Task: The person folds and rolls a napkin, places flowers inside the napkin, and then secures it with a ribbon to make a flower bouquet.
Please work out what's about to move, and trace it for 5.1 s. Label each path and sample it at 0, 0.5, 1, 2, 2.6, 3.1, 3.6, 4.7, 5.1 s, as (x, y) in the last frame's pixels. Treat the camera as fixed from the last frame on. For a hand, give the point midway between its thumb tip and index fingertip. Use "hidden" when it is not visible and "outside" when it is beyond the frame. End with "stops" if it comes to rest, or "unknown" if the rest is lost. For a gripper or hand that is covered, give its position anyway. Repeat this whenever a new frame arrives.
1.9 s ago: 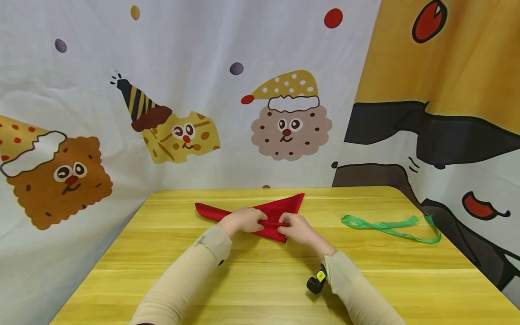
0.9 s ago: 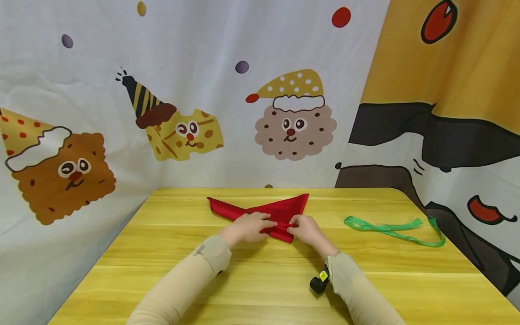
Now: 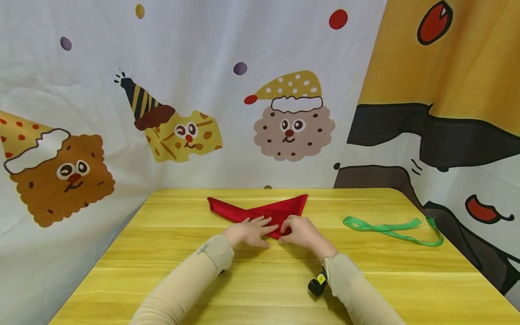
red satin napkin: (263, 212) (263, 212) (263, 212) (273, 218) (277, 224) (276, 224) (277, 217) (261, 220) (261, 220)
left hand: (276, 238) (275, 238) (275, 236) (276, 234) (277, 231) (279, 225) (282, 233) unknown
right hand: (282, 239) (284, 239) (286, 237) (292, 235) (294, 230) (295, 227) (295, 227) (294, 234) (295, 237)

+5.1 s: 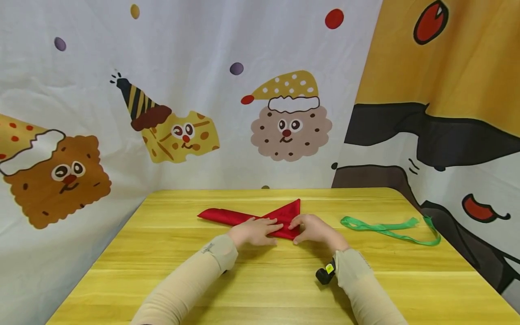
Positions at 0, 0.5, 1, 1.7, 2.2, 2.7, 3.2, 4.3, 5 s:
red satin napkin: (258, 220) (258, 220) (264, 217) (273, 221) (275, 226) (269, 228) (276, 225) (255, 219) (254, 218)
left hand: (282, 236) (282, 236) (281, 236) (279, 235) (274, 236) (275, 230) (280, 223) (285, 238) (285, 236)
right hand: (292, 237) (293, 237) (293, 233) (293, 236) (290, 235) (291, 230) (294, 225) (299, 225) (301, 229)

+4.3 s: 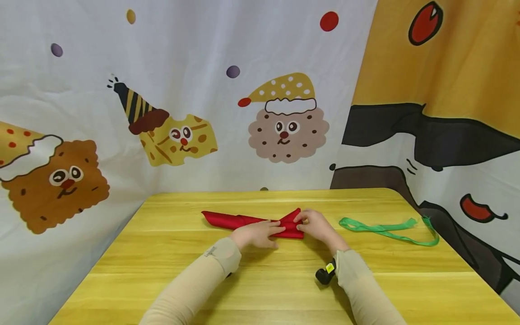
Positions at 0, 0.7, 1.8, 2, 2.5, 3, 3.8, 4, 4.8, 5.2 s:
red satin napkin: (253, 221) (252, 220) (244, 221) (243, 222) (240, 224) (260, 234) (249, 223) (251, 223) (257, 222) (256, 223)
left hand: (284, 239) (283, 238) (282, 238) (283, 237) (281, 237) (282, 232) (290, 230) (292, 234) unknown
right hand: (297, 227) (299, 231) (298, 237) (299, 239) (300, 239) (305, 231) (306, 221) (305, 221) (304, 222) (303, 226)

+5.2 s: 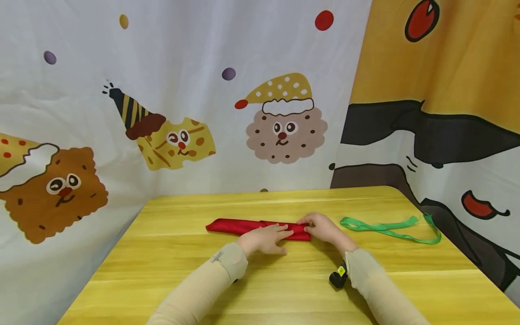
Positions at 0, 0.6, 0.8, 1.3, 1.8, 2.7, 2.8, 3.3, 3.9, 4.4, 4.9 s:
red satin napkin: (256, 225) (254, 227) (253, 227) (250, 230) (250, 232) (256, 236) stops
left hand: (293, 244) (287, 250) (284, 253) (275, 258) (267, 265) (261, 272) (260, 272) (258, 271) (260, 271) stops
right hand: (303, 227) (301, 237) (299, 242) (293, 253) (286, 265) (277, 279) (276, 279) (269, 288) stops

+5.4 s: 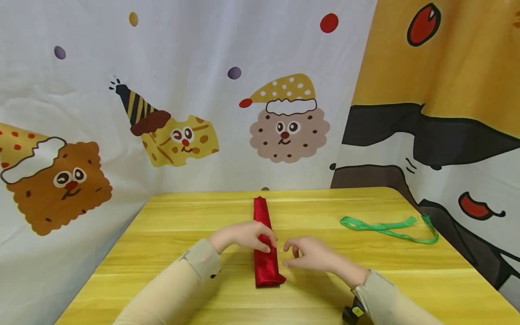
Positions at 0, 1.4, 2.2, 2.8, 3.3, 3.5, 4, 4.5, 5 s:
green ribbon: (379, 227) (391, 226) (381, 226) (348, 234) (327, 221) (318, 217) (300, 214) (282, 216) (268, 220)
left hand: (273, 251) (337, 205) (342, 218) (344, 216) (326, 217) (315, 218) (286, 217) (252, 219) (225, 223)
right hand: (286, 260) (350, 226) (340, 229) (339, 224) (327, 220) (324, 219) (318, 215) (314, 215) (312, 223)

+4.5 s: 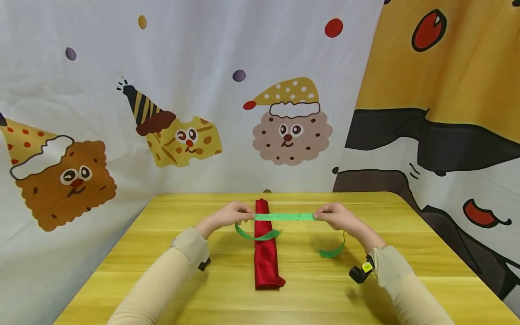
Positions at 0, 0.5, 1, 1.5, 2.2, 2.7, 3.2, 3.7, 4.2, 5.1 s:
green ribbon: (284, 218) (270, 222) (264, 226) (260, 230) (260, 228) (260, 228) (259, 227) (258, 221) (260, 214) (259, 202)
left hand: (253, 220) (227, 223) (211, 225) (198, 229) (196, 229) (196, 231) (193, 229) (192, 221) (194, 215) (201, 205)
right hand: (316, 218) (313, 225) (316, 228) (323, 230) (325, 226) (327, 227) (326, 227) (325, 219) (327, 210) (319, 199)

